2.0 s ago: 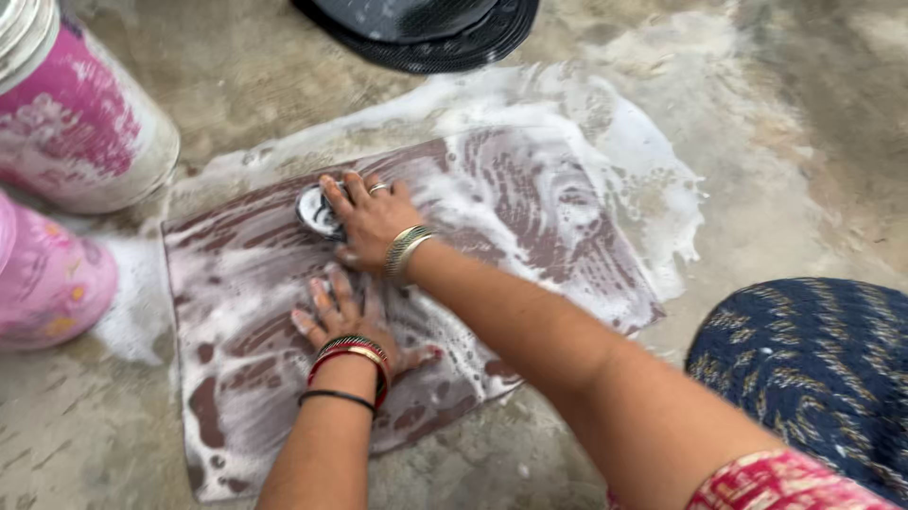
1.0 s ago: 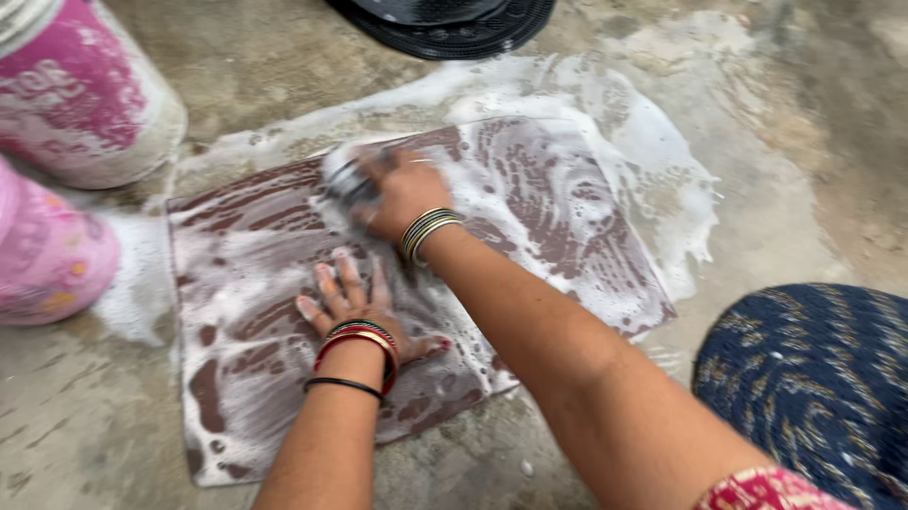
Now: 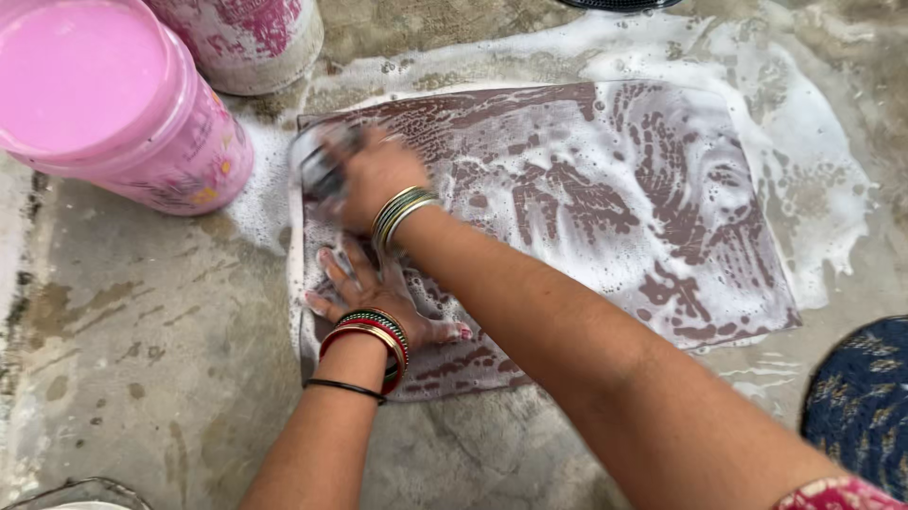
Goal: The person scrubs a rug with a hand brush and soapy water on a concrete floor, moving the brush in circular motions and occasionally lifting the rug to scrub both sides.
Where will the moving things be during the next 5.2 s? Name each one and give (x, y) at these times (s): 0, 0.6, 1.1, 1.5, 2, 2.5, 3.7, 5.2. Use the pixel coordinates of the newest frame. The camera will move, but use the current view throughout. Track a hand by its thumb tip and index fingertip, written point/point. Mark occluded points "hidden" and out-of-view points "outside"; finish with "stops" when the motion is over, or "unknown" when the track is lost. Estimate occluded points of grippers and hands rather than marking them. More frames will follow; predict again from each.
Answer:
oval black and white scrub brush: (326, 163) (309, 182) (374, 148) (313, 200) (322, 294) (323, 209) (384, 199) (459, 173)
left hand: (466, 342)/(375, 242) (465, 337)/(380, 240) (468, 346)/(373, 250) (494, 317)/(450, 261) (481, 313)/(462, 297) (483, 312)/(466, 290) (460, 269)/(429, 253) (482, 264)/(447, 215)
right hand: (329, 215)/(324, 138) (320, 222)/(302, 143) (345, 196)/(366, 134) (341, 248)/(359, 189) (357, 323)/(300, 270) (335, 267)/(313, 194) (396, 231)/(383, 157) (447, 206)/(476, 133)

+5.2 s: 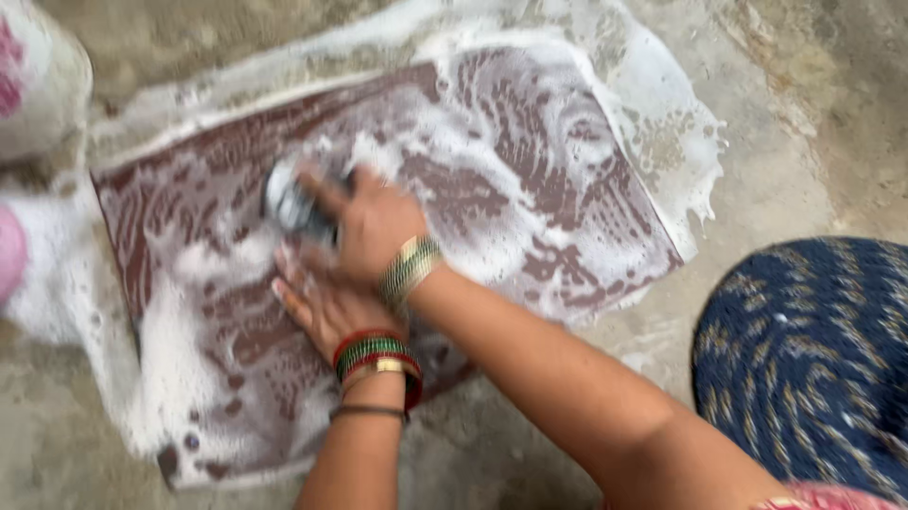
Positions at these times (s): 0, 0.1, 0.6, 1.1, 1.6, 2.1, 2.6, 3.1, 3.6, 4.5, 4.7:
oval black and white scrub brush: (308, 201) (317, 196) (385, 119) (381, 121) (367, 119) (355, 124) (378, 124) (422, 119) (437, 125) (413, 120) (484, 75)
left hand: (373, 287)/(318, 244) (370, 280)/(311, 240) (356, 261)/(296, 238) (362, 278)/(298, 241) (364, 271)/(302, 235) (368, 264)/(304, 228) (373, 266)/(317, 243) (439, 237)/(390, 197) (460, 216)/(404, 190) stops
right hand: (306, 242)/(314, 151) (317, 247)/(323, 160) (358, 161)/(383, 94) (353, 180)/(375, 105) (344, 183)/(370, 97) (335, 190)/(354, 110) (372, 189)/(377, 109) (412, 187)/(417, 106) (440, 183)/(436, 105) (428, 183)/(413, 109) (483, 122)/(493, 54)

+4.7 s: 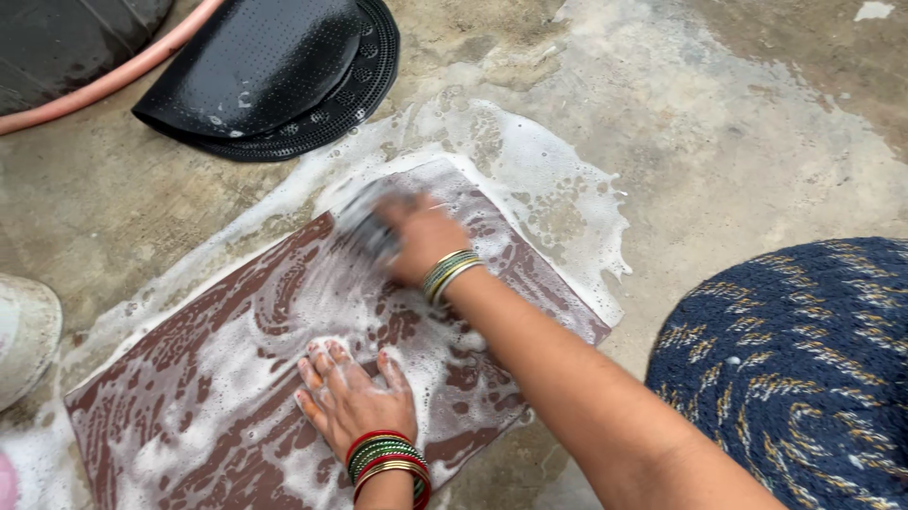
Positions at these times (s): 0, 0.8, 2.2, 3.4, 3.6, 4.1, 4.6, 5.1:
oval black and white scrub brush: (375, 227) (309, 292) (413, 203) (456, 184) (351, 283) (410, 229) (362, 246) (349, 243)
left hand: (382, 354)/(328, 347) (390, 362)/(327, 342) (382, 361)/(327, 349) (390, 361)/(337, 351) (394, 364)/(338, 348) (388, 359)/(332, 349) (328, 421)/(285, 379) (324, 426)/(278, 386)
right hand: (382, 268)/(381, 205) (329, 347)/(316, 277) (400, 251)/(421, 192) (440, 230)/(465, 171) (363, 340)/(359, 272) (404, 273)/(417, 214) (360, 296)/(368, 237) (320, 287)/(347, 240)

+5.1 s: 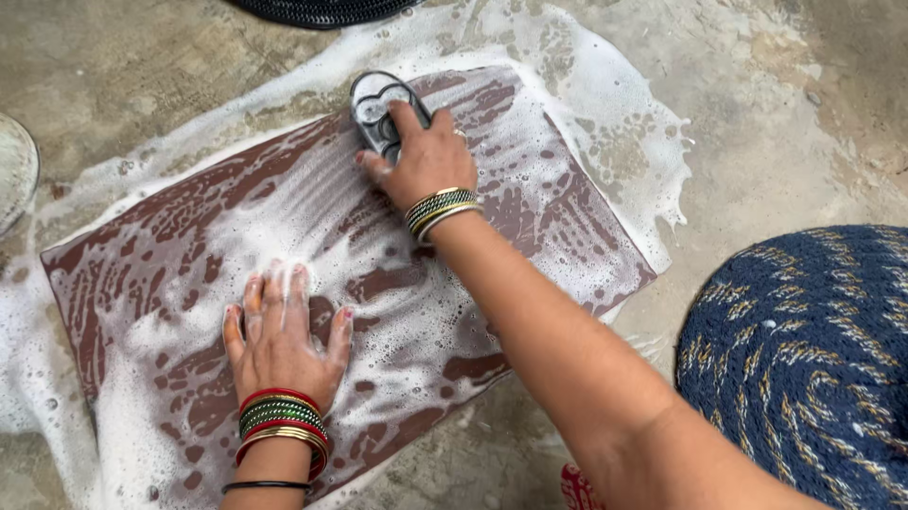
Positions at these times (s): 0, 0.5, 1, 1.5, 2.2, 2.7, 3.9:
oval black and white scrub brush: (389, 119) (356, 112) (240, 192) (219, 267) (241, 201) (188, 271) (205, 206)
left hand: (345, 313)/(295, 267) (341, 314)/(288, 277) (327, 306)/(274, 270) (252, 316)/(184, 295) (300, 244)/(215, 203) (190, 326)/(148, 315) (250, 197)/(198, 176)
right hand: (351, 164)/(385, 117) (348, 163)/(380, 100) (261, 254)/(258, 182) (212, 269)/(215, 225) (316, 298)/(319, 235) (308, 295)/(311, 233) (313, 292)/(318, 229)

